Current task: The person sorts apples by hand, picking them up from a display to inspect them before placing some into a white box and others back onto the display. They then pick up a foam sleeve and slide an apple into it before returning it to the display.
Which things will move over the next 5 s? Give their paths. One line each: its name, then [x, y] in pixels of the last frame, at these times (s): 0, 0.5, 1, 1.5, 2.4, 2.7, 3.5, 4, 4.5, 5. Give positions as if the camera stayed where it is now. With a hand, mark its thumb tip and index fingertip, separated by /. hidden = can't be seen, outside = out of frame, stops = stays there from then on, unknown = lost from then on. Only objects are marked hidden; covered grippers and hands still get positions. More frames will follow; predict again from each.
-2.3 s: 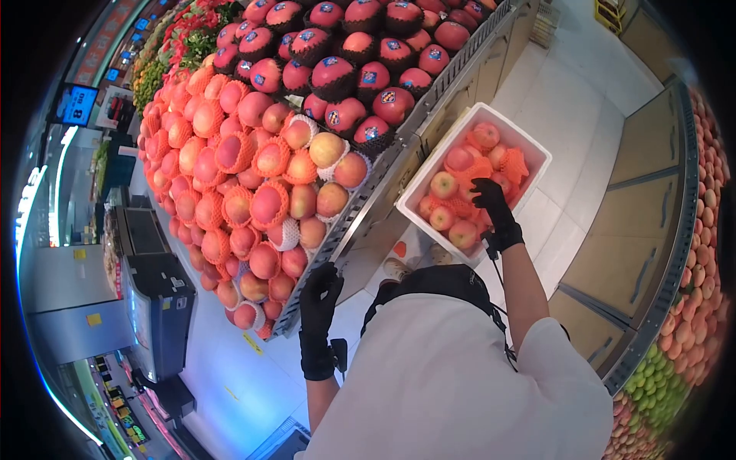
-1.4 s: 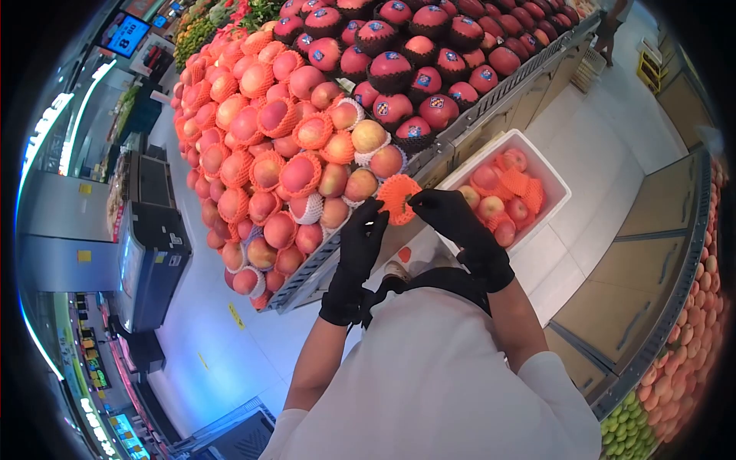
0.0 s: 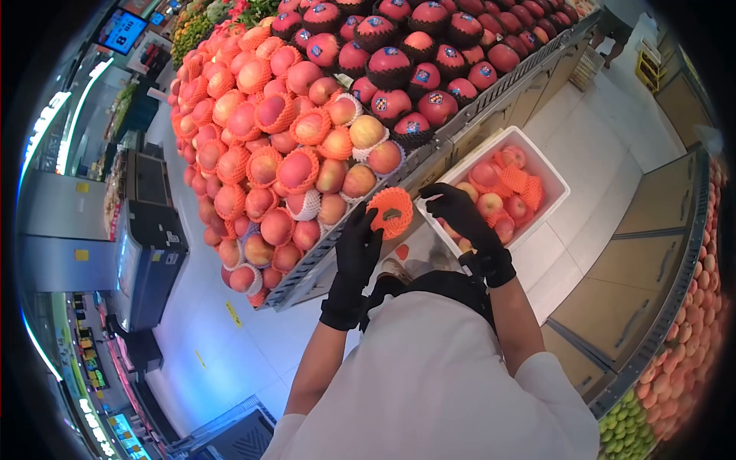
orange foam net sleeve: [391, 212] [350, 233] [332, 241] [320, 245] [263, 228] [246, 228] [213, 248] [210, 238] [202, 225] [204, 223]
pink-red apple: [484, 174] [484, 174] [484, 174] [487, 173] [473, 156] [425, 142] [258, 188] [234, 208] [240, 208] [233, 226]
left hand: [379, 231]/[375, 209] [350, 254]/[340, 234] [332, 261]/[321, 245] [319, 266]/[309, 252] [276, 252]/[269, 238] [255, 253]/[250, 240] [232, 266]/[223, 256] [231, 254]/[219, 244] [228, 248]/[213, 234] [238, 249]/[218, 229]
right hand: [430, 208]/[423, 195] [488, 207]/[484, 200] [478, 175]/[489, 185] [476, 171]/[489, 178] [469, 164]/[474, 158] [417, 151]/[430, 131] [258, 208]/[258, 169] [240, 231]/[230, 187] [247, 233]/[237, 187] [231, 235]/[237, 217]

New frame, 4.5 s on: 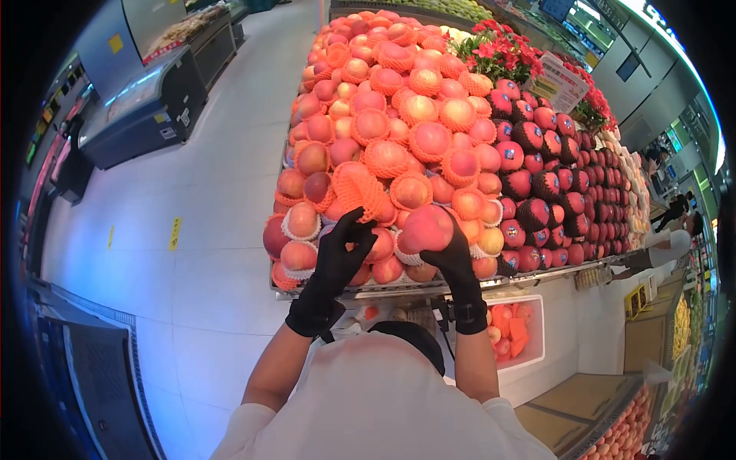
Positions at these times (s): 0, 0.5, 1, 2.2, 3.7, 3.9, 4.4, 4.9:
orange foam net sleeve: [360, 193] [368, 196] [355, 193] [351, 192] hidden [349, 197] [348, 200] [361, 217]
pink-red apple: [428, 229] [406, 234] [388, 233] [383, 238] [358, 236] [367, 243] [373, 251] [412, 248]
left hand: [371, 241]/[362, 212] [387, 256]/[373, 215] [365, 246]/[354, 215] [365, 252]/[350, 212] [380, 258]/[361, 227] [363, 252]/[350, 221] [379, 273]/[356, 219] [348, 238]/[347, 234]
right hand: [415, 254]/[434, 209] [402, 242]/[405, 227] [411, 238]/[399, 225] [398, 249]/[393, 228] [383, 278]/[397, 236] [376, 282]/[396, 235] [364, 274]/[387, 228] [404, 266]/[417, 234]

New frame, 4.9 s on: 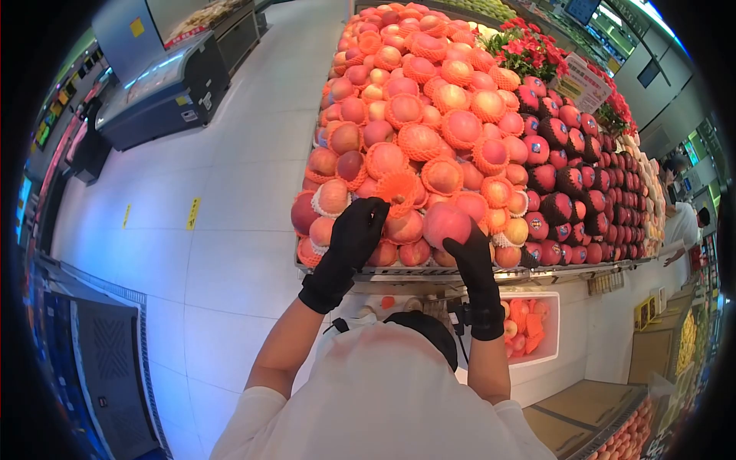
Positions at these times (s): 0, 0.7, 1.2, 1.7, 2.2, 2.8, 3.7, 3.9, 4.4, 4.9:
orange foam net sleeve: [399, 192] [407, 198] [421, 194] [424, 209] [407, 217] [411, 240] [415, 256] [413, 239] [417, 248] [419, 244]
pink-red apple: [447, 225] [423, 219] [433, 213] [436, 216] [408, 213] [411, 232] [415, 257] [413, 243] [417, 253] [420, 240]
left hand: [385, 211]/[384, 208] [398, 220]/[401, 194] [406, 231]/[419, 197] [405, 239]/[417, 191] [410, 241]/[398, 190] [412, 266]/[415, 206] [415, 287]/[430, 228] [413, 273]/[418, 215] [412, 282]/[420, 224] [422, 271]/[426, 213]
right hand: [439, 243]/[452, 213] [416, 237]/[427, 205] [415, 220]/[436, 204] [418, 229]/[444, 202] [426, 247]/[433, 217] [436, 236]/[442, 226] [437, 235]/[434, 231] [439, 235]/[435, 229] [445, 244]/[440, 233] [433, 253]/[441, 224]

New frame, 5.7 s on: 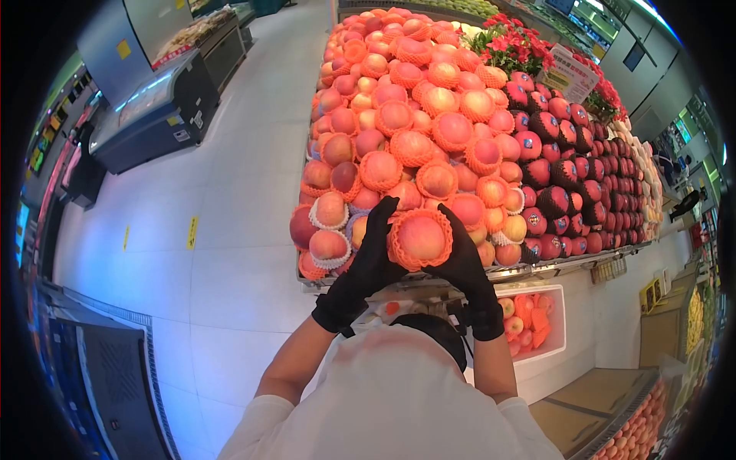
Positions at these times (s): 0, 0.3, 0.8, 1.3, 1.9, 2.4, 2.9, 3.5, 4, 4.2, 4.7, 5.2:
orange foam net sleeve: [420, 239] [419, 238] [423, 232] [431, 235] [445, 227] [477, 214] [487, 210] [504, 207] [484, 195] [469, 180] [447, 128] [426, 64]
pink-red apple: [421, 238] [419, 237] [423, 240] [430, 242] [444, 227] [474, 217] [484, 211] [500, 208] [481, 196] [466, 182] [441, 127] [422, 63]
left hand: [431, 260]/[407, 203] [430, 267]/[419, 213] [414, 257]/[418, 210] [424, 258]/[432, 218] [455, 247]/[447, 197] [480, 243]/[478, 186] [490, 237]/[489, 184] [515, 221]/[516, 182] [486, 216]/[484, 171] [475, 200]/[465, 157] [445, 145]/[440, 97] [431, 82]/[417, 46]
right hand: [415, 262]/[435, 212] [415, 255]/[438, 209] [436, 238]/[444, 205] [450, 220]/[438, 209] [468, 217]/[455, 204] [496, 215]/[483, 204] [504, 210]/[496, 196] [521, 206]/[506, 195] [508, 202]/[507, 191] [505, 202]/[508, 187] [500, 208]/[503, 189] [504, 219]/[507, 202]

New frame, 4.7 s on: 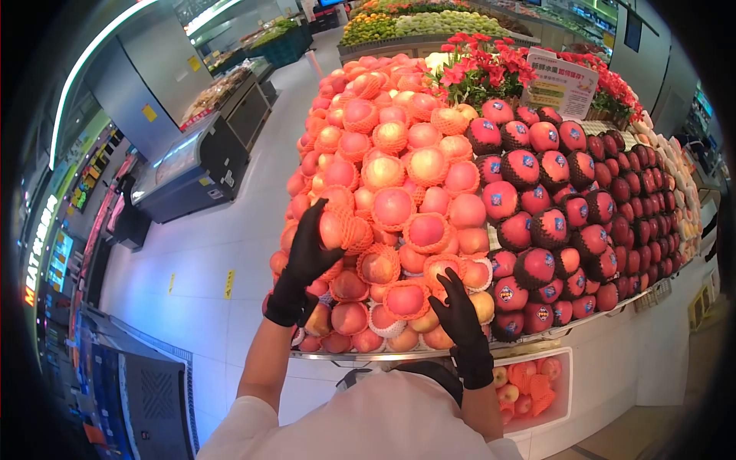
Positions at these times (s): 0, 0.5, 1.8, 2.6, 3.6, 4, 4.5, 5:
orange foam net sleeve: [343, 230] [335, 149] [347, 167] stops
pink-red apple: [337, 230] [332, 149] [346, 164] stops
left hand: [344, 248]/[325, 200] [343, 168]/[323, 131] [340, 186]/[320, 154] [300, 278]/[303, 280] [304, 313]/[308, 310] [326, 322]/[329, 320] [380, 363]/[383, 357] [386, 391]/[387, 385]
right hand: [431, 300]/[439, 275] [441, 310]/[449, 288] [440, 317]/[447, 298] [425, 330]/[425, 330] [407, 356]/[414, 365] [437, 374]/[439, 375] [488, 413]/[487, 399] [501, 417]/[497, 405]

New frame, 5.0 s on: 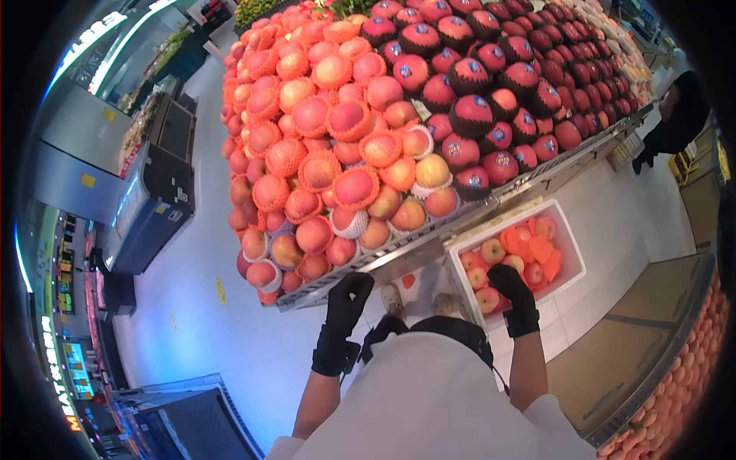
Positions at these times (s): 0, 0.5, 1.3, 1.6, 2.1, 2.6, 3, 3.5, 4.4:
red-yellow streaked apple: [545, 227] [545, 227] [545, 227] [545, 227] [544, 224] [546, 222] [534, 212] [462, 209] [396, 231]
left hand: [370, 285]/[369, 279] [381, 292]/[382, 286] [387, 292]/[388, 282] [384, 293]/[384, 285] [381, 294]/[379, 286] [390, 279]/[388, 271] [389, 273]/[387, 262] [397, 269]/[391, 252] [411, 251]/[399, 225]
right hand: [509, 279]/[500, 269] [513, 293]/[510, 285] [535, 255]/[542, 254] [541, 233]/[557, 238] [536, 220]/[552, 232] [542, 218]/[553, 223] [530, 211]/[536, 209] [459, 220]/[469, 195] [392, 257]/[404, 201]

